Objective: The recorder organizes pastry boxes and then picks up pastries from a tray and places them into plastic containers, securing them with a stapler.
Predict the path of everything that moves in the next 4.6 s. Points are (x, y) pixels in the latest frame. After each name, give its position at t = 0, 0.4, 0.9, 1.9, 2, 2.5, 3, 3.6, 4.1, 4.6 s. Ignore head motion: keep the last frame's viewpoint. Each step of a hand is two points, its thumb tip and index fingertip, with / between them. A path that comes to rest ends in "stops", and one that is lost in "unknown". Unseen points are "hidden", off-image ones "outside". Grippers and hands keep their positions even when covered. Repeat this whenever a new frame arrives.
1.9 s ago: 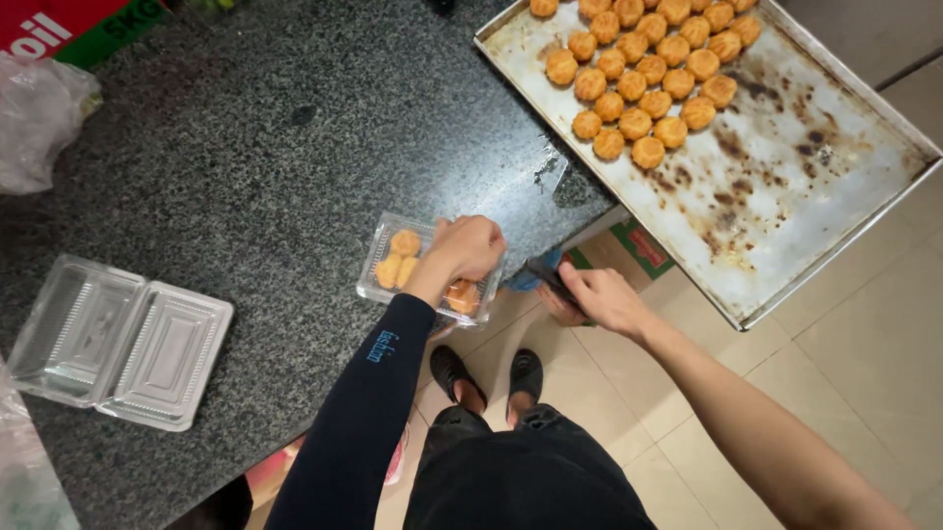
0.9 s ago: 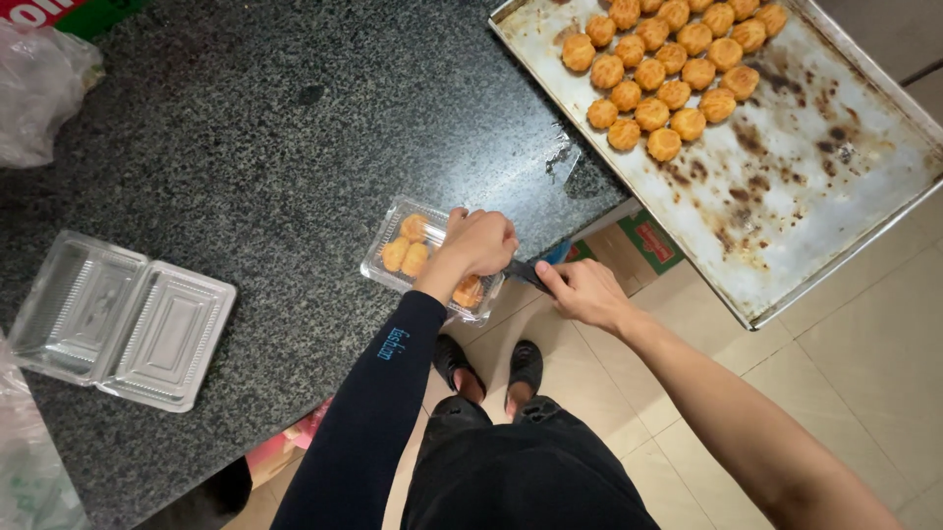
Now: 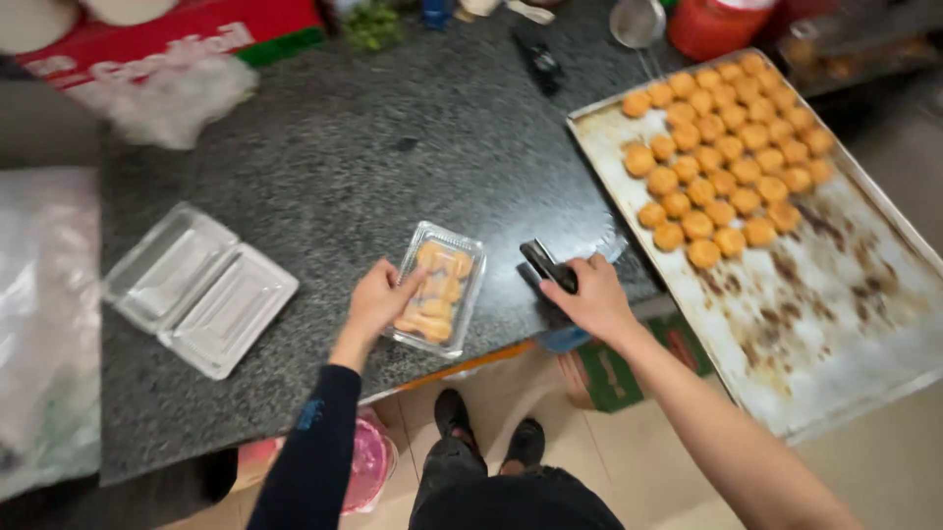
clear plastic box of pastries: (438, 289) (391, 290) (275, 184) (236, 148) stops
black and metal stapler: (548, 268) (487, 263) (474, 227) stops
clear plastic clamshell container: (200, 290) (200, 290) (200, 290) (200, 290) (200, 290) (200, 290) (200, 290) (200, 290) (200, 290) (225, 284)
left hand: (425, 276)/(396, 289) (354, 279)/(339, 271) (206, 155)/(202, 155) (231, 150)/(200, 122) (237, 125)/(203, 93) (702, 98)/(734, 39) (759, 158)/(744, 149) (289, 258)/(278, 265) (259, 340)/(251, 335) (276, 320)/(264, 317)
right hand: (544, 288)/(566, 274) (478, 282)/(501, 260) (386, 175)/(398, 150) (373, 110)/(377, 136) (377, 96)/(378, 127) (751, 46)/(659, 42) (908, 123)/(835, 114) (404, 158)/(402, 179) (313, 251)/(312, 261) (307, 268)/(310, 274)

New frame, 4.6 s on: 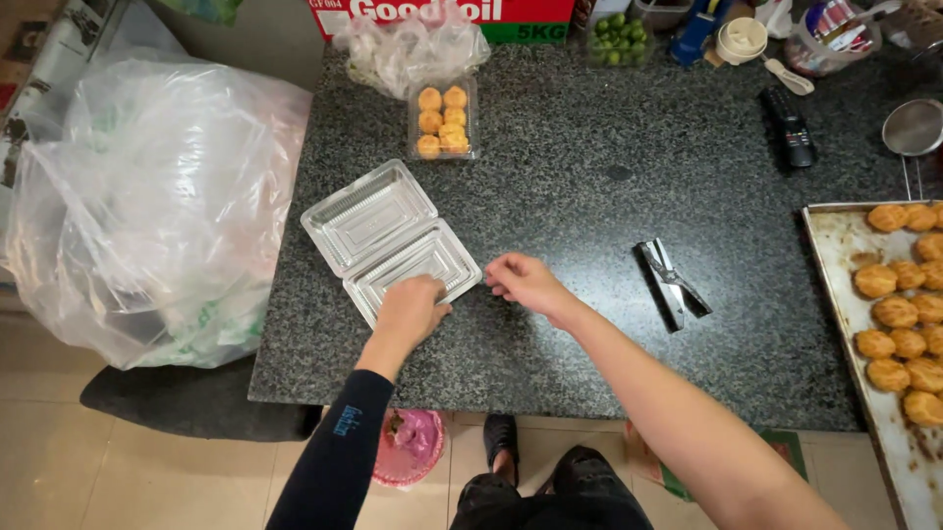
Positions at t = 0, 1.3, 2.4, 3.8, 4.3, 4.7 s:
black and metal stapler: (670, 283) (670, 283) (670, 283) (689, 285) (723, 341) (745, 342)
clear plastic clamshell container: (390, 247) (383, 249) (395, 259) (630, 212) (704, 234) (771, 233)
left hand: (450, 309)/(438, 301) (451, 298)/(442, 296) (425, 278)/(430, 278) (640, 291)/(665, 274) (715, 292)/(733, 290) (766, 303)/(777, 297)
right hand: (493, 269)/(487, 274) (497, 277)/(489, 279) (451, 263)/(458, 237) (688, 317)/(711, 285) (733, 364)/(759, 343) (877, 299)/(899, 277)

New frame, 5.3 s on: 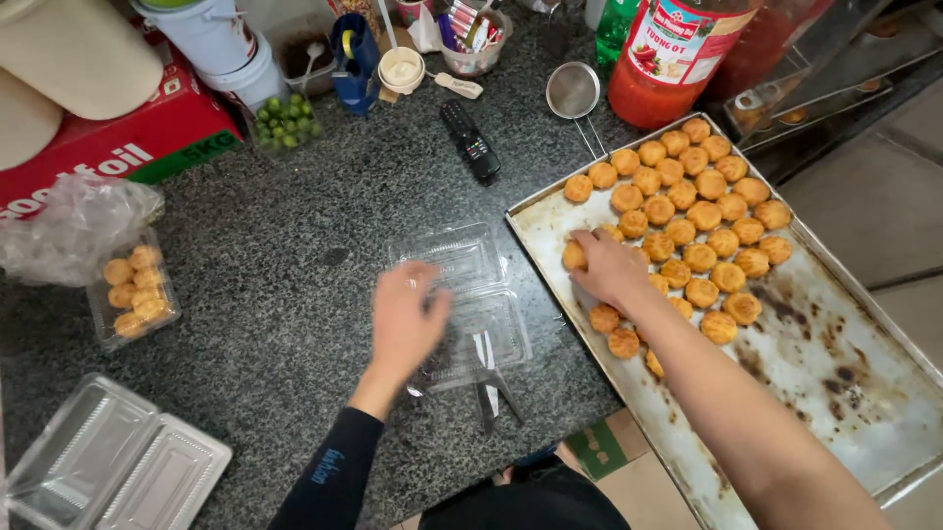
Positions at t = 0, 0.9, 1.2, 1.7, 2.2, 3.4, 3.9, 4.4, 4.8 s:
round golden pastry: (575, 255) (435, 281) stops
round golden pastry: (604, 317) (604, 317) (604, 317) (603, 307) (558, 277) (458, 282) stops
round golden pastry: (666, 358) (666, 358) (666, 358) (666, 358) (666, 358) (666, 358) (671, 362) (665, 361) (533, 273)
left hand: (447, 295)/(435, 273) (411, 289)/(414, 280) (403, 284)/(400, 269) (489, 276)/(492, 267) (421, 267)/(422, 255) (501, 288)/(505, 275) (565, 319)/(571, 309) (531, 301)/(535, 288) (446, 270)/(444, 258)
right hand: (573, 272)/(572, 236) (426, 290)/(432, 264) (471, 268)/(478, 245) (598, 322)/(589, 290) (545, 287)/(552, 265) (619, 322)/(618, 298) (679, 381)/(688, 344) (657, 373)/(681, 346) (521, 285)/(532, 254)

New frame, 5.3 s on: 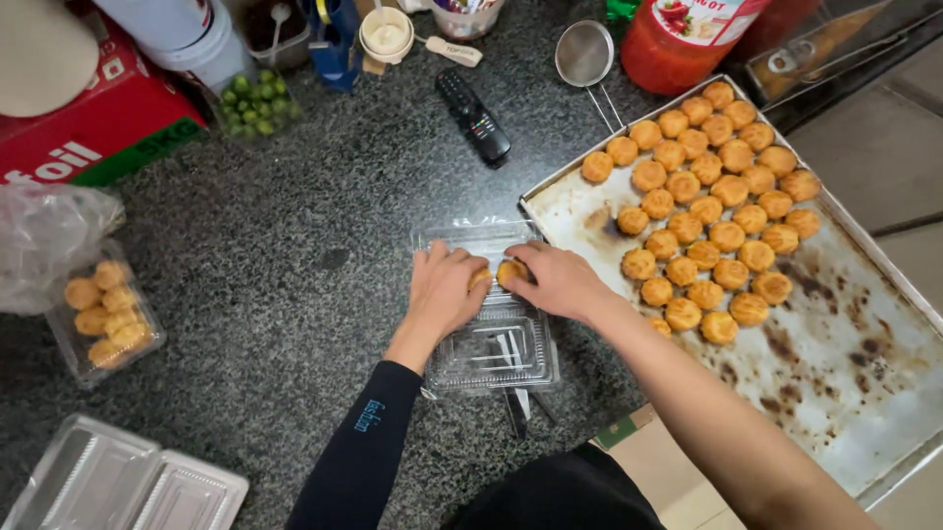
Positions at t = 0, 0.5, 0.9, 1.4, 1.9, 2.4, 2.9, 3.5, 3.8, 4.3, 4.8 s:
round golden pastry: (659, 327) (659, 327) (651, 334) (555, 248) (435, 241) stops
round golden pastry: (638, 264) (638, 264) (638, 264) (638, 264) (638, 264) (638, 264) (628, 254) (581, 230) (493, 226) (470, 235) (472, 236)
left hand: (486, 281)/(481, 268) (547, 280)/(547, 262) (561, 300)/(561, 284) (408, 266)/(387, 245) (409, 271)/(394, 251) (436, 258)/(424, 236) (525, 267)/(513, 227) (441, 261)/(421, 226) (420, 255)/(394, 224) (419, 253)/(397, 220) (509, 215)/(502, 192)
right hand: (508, 281)/(509, 254) (671, 310)/(668, 288) (669, 363)/(659, 327) (550, 266)/(564, 241) (415, 244)/(436, 227) (515, 243)/(525, 231) (640, 270)/(657, 243) (571, 244)/(595, 215) (476, 231)/(506, 208) (462, 244)/(484, 220) (621, 208)/(631, 180)

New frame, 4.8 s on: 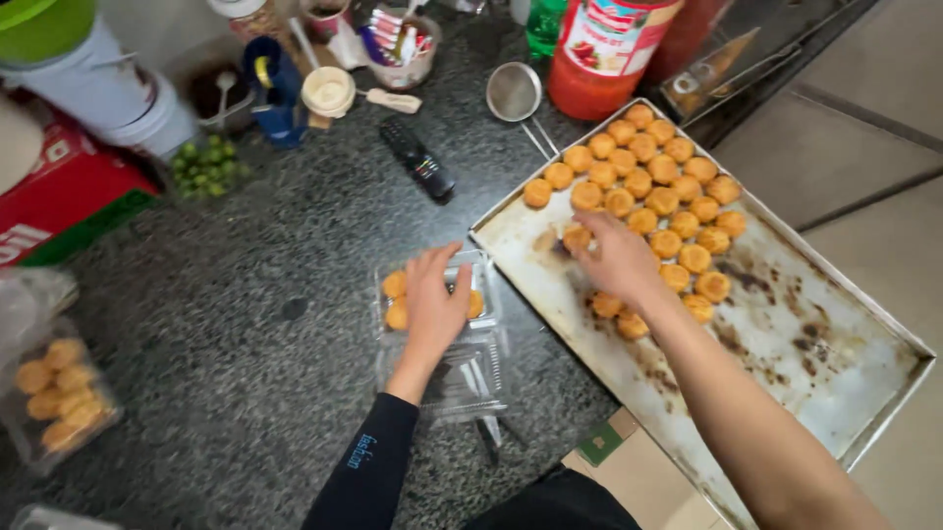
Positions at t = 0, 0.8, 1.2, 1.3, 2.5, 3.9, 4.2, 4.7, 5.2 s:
clear plastic clamshell container: (439, 336) (439, 336) (439, 336) (439, 336) (439, 336) (439, 336) (439, 336) (450, 344) (423, 367)
round golden pastry: (398, 315) (398, 315) (398, 315) (398, 315) (398, 315) (398, 315) (398, 315) (398, 315) (386, 331)
round golden pastry: (441, 320) (441, 320) (441, 320) (441, 320) (441, 320) (441, 320) (441, 320) (441, 320) (419, 334)
round golden pastry: (473, 305) (473, 305) (473, 305) (473, 305) (473, 305) (473, 305) (473, 305) (473, 305) (454, 331)
round golden pastry: (395, 284) (395, 284) (395, 284) (395, 284) (395, 284) (395, 284) (395, 284) (395, 284) (384, 303)
round golden pastry: (435, 286) (434, 289) (434, 289) (434, 289) (434, 289) (434, 289) (434, 289) (434, 289) (414, 303)
round golden pastry: (578, 237) (645, 223) (703, 250) (705, 261) (546, 276) (484, 275) (480, 278) (480, 278) (461, 303)
round golden pastry: (615, 266) (615, 266) (615, 266) (616, 261) (519, 281) (466, 280) (459, 282) (459, 282) (440, 305)
left hand: (467, 266)/(456, 244) (578, 277)/(579, 255) (614, 285)/(615, 259) (625, 291)/(630, 265) (536, 303)/(522, 266) (457, 298)/(455, 269) (427, 317)/(425, 296) (457, 442)/(463, 428) (406, 460)/(418, 433)
right hand: (575, 243)/(581, 215) (648, 229)/(650, 200) (717, 259)/(716, 231) (721, 273)/(720, 242) (556, 298)/(545, 261) (491, 288)/(487, 259) (496, 284)/(498, 243) (553, 302)/(569, 280) (484, 455)/(517, 418)

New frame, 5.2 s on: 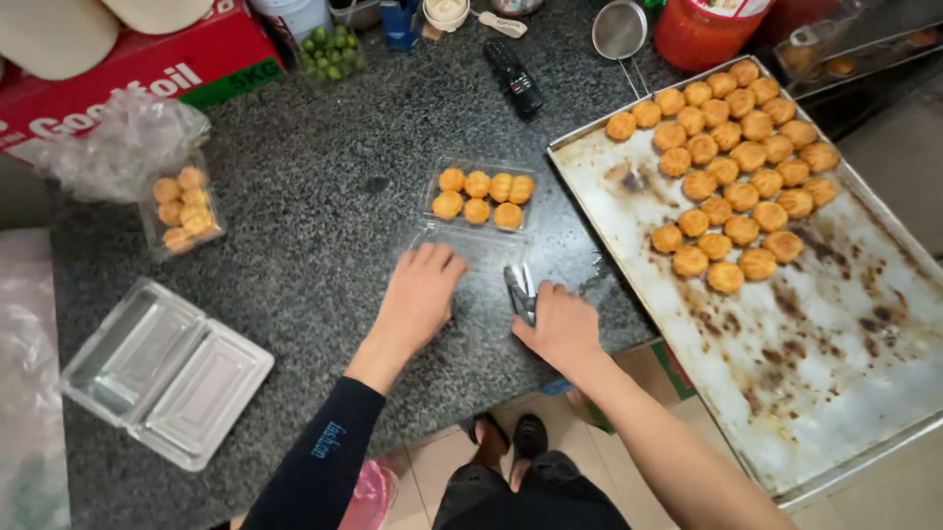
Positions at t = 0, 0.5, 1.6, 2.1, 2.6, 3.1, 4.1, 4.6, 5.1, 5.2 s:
black and metal stapler: (522, 294) (597, 294) (594, 425) (557, 415) (548, 413) (540, 410) (618, 369) (599, 364) (570, 409) (564, 410)
clear plastic clamshell container: (474, 228) (399, 322) (509, 384) (501, 379) (498, 377) (497, 376) (483, 340) (492, 327) stops
round golden pastry: (446, 205) (410, 310) hidden hidden hidden hidden hidden hidden hidden hidden
round golden pastry: (476, 211) (423, 341) hidden hidden hidden hidden hidden hidden hidden hidden
round golden pastry: (507, 216) (453, 332) hidden hidden hidden hidden hidden hidden hidden hidden
round golden pastry: (451, 180) (396, 278) hidden hidden hidden hidden hidden hidden hidden hidden
round golden pastry: (477, 184) (422, 264) hidden hidden hidden hidden hidden hidden hidden hidden
round golden pastry: (520, 188) (445, 314) hidden hidden hidden hidden hidden hidden hidden hidden
round golden pastry: (501, 187) (434, 291) hidden hidden hidden hidden hidden hidden hidden hidden
left hand: (444, 292)/(459, 273) (323, 331)/(318, 299) (504, 403)/(517, 359) (495, 395)/(506, 353) (495, 395)/(503, 352) (494, 395)/(502, 352) (456, 372)/(431, 330) (492, 394)/(484, 408) (508, 401)/(509, 411) (506, 399)/(507, 408)
right hand: (509, 319)/(546, 298) (612, 288)/(577, 300) (618, 405)/(589, 438) (556, 420)/(559, 443) (553, 411)/(558, 444) (539, 417)/(560, 448) (606, 372)/(595, 357) (581, 391)/(575, 375) (586, 406)/(578, 439) (579, 409)/(581, 441)

